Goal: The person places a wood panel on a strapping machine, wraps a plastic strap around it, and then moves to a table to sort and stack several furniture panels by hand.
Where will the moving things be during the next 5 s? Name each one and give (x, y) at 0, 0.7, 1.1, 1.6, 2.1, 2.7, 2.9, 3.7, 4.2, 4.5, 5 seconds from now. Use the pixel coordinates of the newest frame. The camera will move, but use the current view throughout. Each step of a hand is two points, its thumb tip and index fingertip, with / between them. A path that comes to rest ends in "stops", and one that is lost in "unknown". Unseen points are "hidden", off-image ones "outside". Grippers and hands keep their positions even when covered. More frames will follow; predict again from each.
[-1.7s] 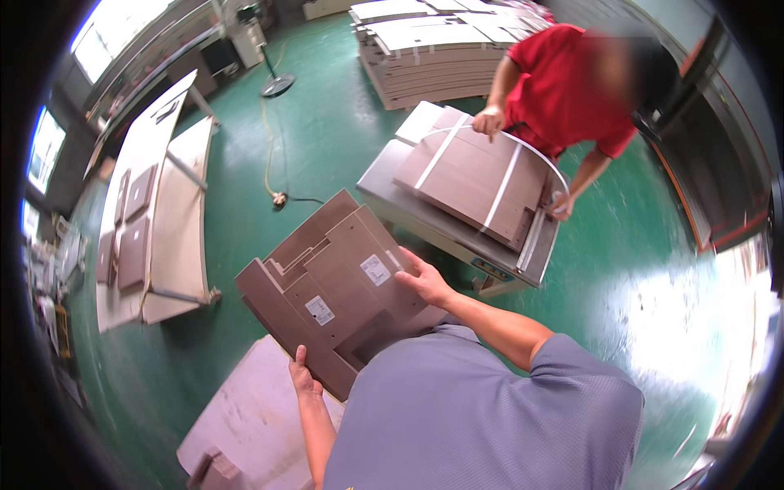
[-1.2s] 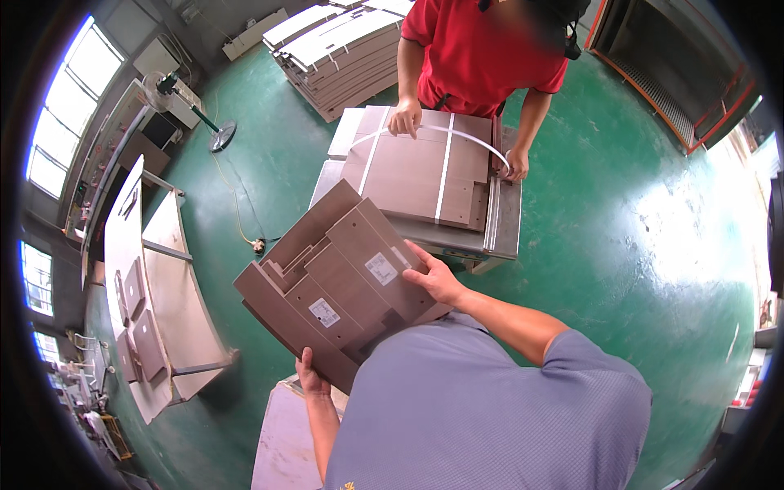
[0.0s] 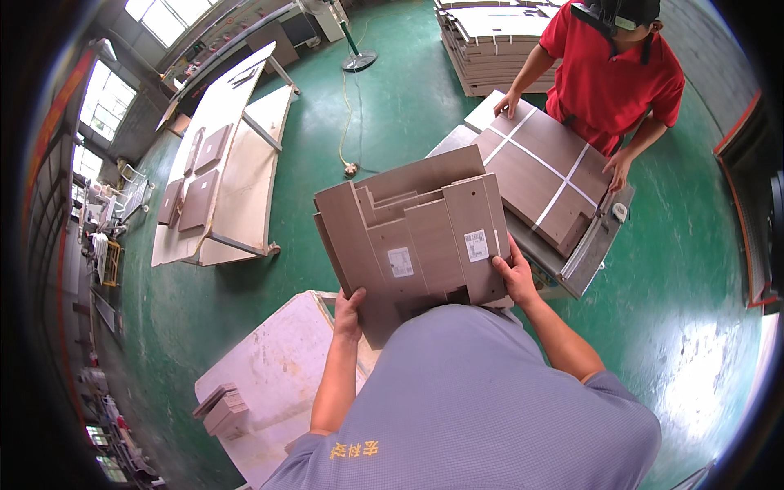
stack of brown wood panels: (416, 243) (414, 242) (413, 240) (413, 241) (410, 242) (407, 244) (413, 248) (469, 217) (522, 200) stops
left hand: (364, 289)/(362, 277) (363, 291)/(361, 277) (363, 291)/(361, 280) (364, 292)/(362, 279) (362, 292)/(360, 280) (356, 290)/(357, 281) (363, 289)/(364, 281) (413, 219)/(410, 222) (494, 164)/(486, 176) (484, 173)/(476, 160) (489, 167)/(489, 161)
right hand: (495, 259)/(502, 232) (494, 259)/(501, 231) (493, 257)/(500, 229) (492, 257)/(499, 229) (490, 257)/(497, 228) (480, 256)/(487, 230) (483, 258)/(492, 234) (527, 234)/(533, 229) (562, 225)/(566, 233) (553, 235)/(569, 239) (533, 251)/(539, 268)

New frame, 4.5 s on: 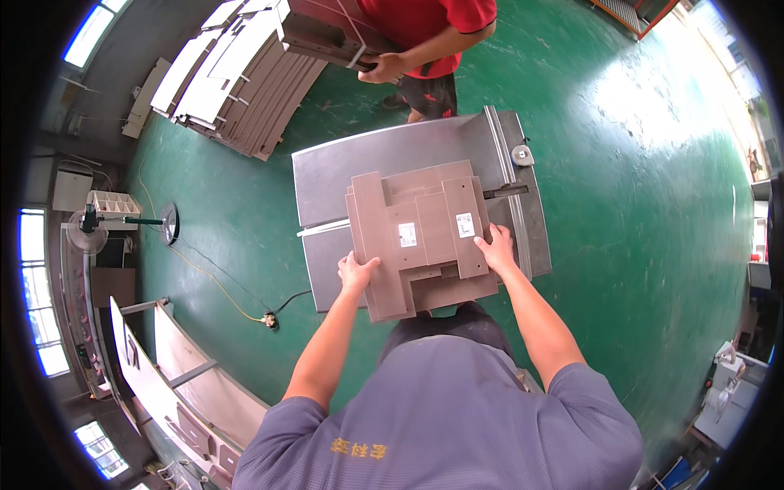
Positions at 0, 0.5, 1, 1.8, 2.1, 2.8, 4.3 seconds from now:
stack of brown wood panels: (423, 240) (418, 239) (437, 236) (443, 235) stops
white plastic strap: (325, 228) (325, 228) (325, 228) (325, 228) (325, 228) (325, 228) (464, 181)
left hand: (372, 260)/(352, 254) (372, 255)/(362, 242) (394, 253)/(382, 240) (401, 250)/(376, 233) (402, 249)/(377, 231) (326, 232)/(304, 239) (337, 211)/(336, 201)
right hand: (482, 239)/(495, 223) (481, 272)/(496, 269) (501, 288)/(499, 290) (463, 265)/(466, 232) (486, 240)/(510, 214) (512, 246)/(535, 224) (606, 183)/(603, 185)

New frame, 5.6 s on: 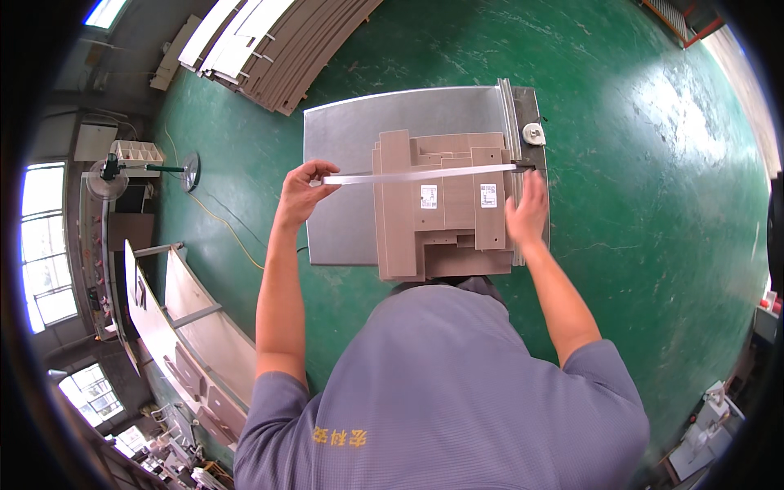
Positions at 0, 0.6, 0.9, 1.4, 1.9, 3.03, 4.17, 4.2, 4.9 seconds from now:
stack of brown wood panels: (443, 206) (443, 206) (443, 206) (443, 206) (443, 203) (442, 160) stops
white plastic strap: (429, 174) (447, 168) (447, 168) (447, 168) (450, 166) (446, 125) stops
white plastic strap: hidden hidden hidden hidden hidden (316, 180) (409, 153) (412, 157) (456, 140)
left hand: (338, 185)/(336, 172) (414, 192)/(418, 163) (421, 232)/(430, 194) (392, 257)/(378, 254) (398, 260)/(387, 255) (390, 216)/(383, 219) (309, 175)/(304, 158) (303, 176)/(298, 161) (318, 161)/(316, 154)
right hand: (511, 200)/(528, 173) (486, 239)/(494, 208) (487, 240)/(494, 209) (495, 271)/(492, 277) (500, 260)/(490, 261) (494, 226)/(488, 235) (541, 157)/(539, 155) (553, 158)/(553, 156) (583, 164)/(575, 163)

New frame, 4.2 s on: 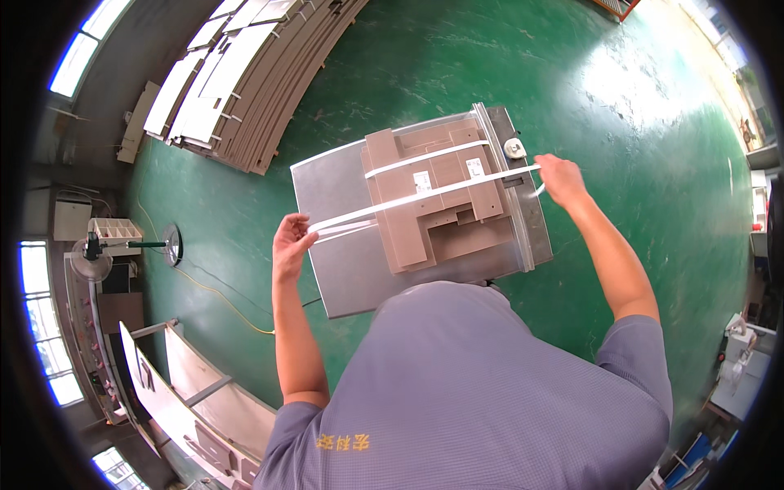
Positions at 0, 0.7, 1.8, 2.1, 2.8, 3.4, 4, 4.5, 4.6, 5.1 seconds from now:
stack of brown wood panels: (437, 194) (437, 194) (437, 194) (437, 194) (437, 194) (439, 197) (414, 200) (414, 221) (419, 219) (439, 212)
white plastic strap: (426, 156) (426, 156) (426, 156) (426, 156) (426, 156) (432, 160) (393, 172) (380, 228) (384, 228) (407, 215)
white plastic strap: (423, 195) (453, 171) (441, 188) (450, 195) (450, 195) (448, 193) (433, 195) (426, 208) (430, 208) (450, 199)
left hand: (318, 233)/(310, 218) (332, 215)/(329, 208) (376, 210)/(371, 190) (413, 219)/(414, 198) (385, 151)/(373, 130) (391, 136)/(383, 140) (341, 166)/(329, 177) (372, 277)/(352, 265) (379, 278)/(359, 265) (397, 267)/(376, 253)
right hand: (541, 167)/(539, 165) (562, 164)/(554, 166) (522, 184)/(523, 176) (521, 212)/(517, 207) (480, 262)/(478, 261) (476, 257)/(472, 259) (464, 246)/(464, 246) (489, 263)/(498, 253) (498, 265)/(505, 257) (514, 261)/(521, 253)

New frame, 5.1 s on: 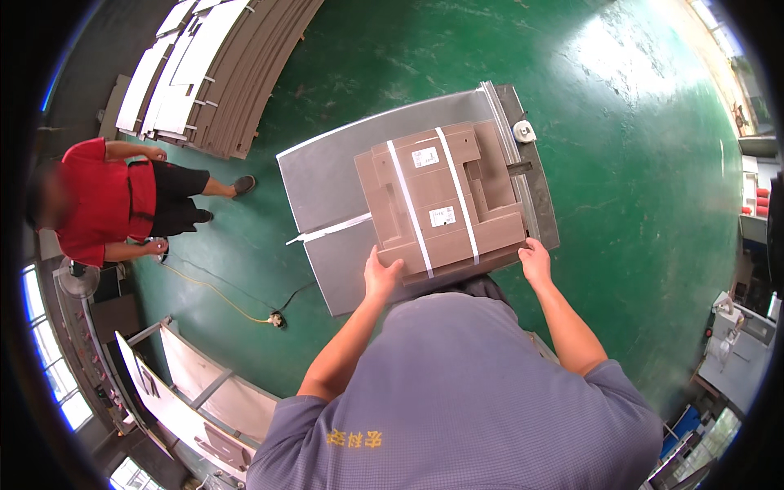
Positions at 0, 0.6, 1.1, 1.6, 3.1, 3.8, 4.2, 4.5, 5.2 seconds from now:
white plastic strap: (331, 229) (331, 229) (303, 230) (470, 177) (415, 152) (439, 174) (456, 174) (455, 154) (444, 156)
left hand: (401, 262)/(376, 247) (378, 246)/(361, 232) (318, 217)/(308, 201) (389, 224)/(397, 210) (385, 250)/(375, 247) (331, 215)/(336, 203) (332, 234)/(329, 226) (339, 232)/(336, 225) (341, 234)/(338, 227)
right hand: (521, 250)/(528, 242) (499, 242)/(494, 242) (480, 239)/(470, 222) (454, 221)/(444, 199) (488, 226)/(480, 239) (539, 149)/(539, 158) (587, 151)/(581, 151) (573, 153)/(567, 155) (530, 161)/(524, 161)

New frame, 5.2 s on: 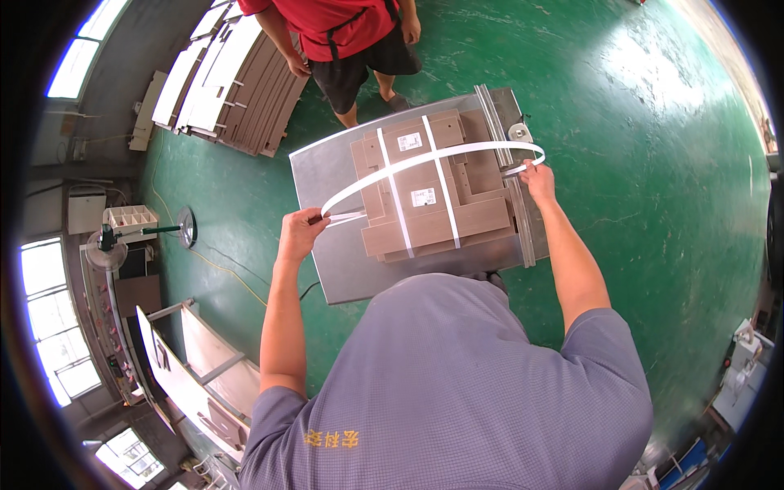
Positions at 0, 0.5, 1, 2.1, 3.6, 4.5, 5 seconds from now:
stack of brown wood panels: (431, 185) (431, 185) (431, 185) (430, 184) (441, 210) (434, 205) (434, 205)
white plastic strap: (396, 194) (396, 194) (396, 194) (395, 192) (412, 212) (395, 212) (395, 212)
white plastic strap: (443, 181) (443, 181) (443, 181) (443, 180) (457, 202) (444, 202) (444, 202)
white plastic strap: (434, 154) (428, 189) (429, 189) (432, 188) (438, 219) (435, 211) (435, 211)
white plastic strap: hidden hidden hidden (335, 220) (329, 218) (418, 90) (445, 170)
left hand: (327, 220)/(325, 214) (344, 220)/(347, 212) (364, 233)/(354, 229) (369, 231)/(374, 237) (298, 213)/(299, 214) (373, 193)/(380, 183) (321, 202)/(318, 195)
right hand: (526, 162)/(522, 162) (512, 191)/(514, 182) (492, 236)/(492, 236) (505, 219)/(504, 224) (492, 249)/(482, 265) (463, 188)/(462, 189) (599, 162)/(599, 164)

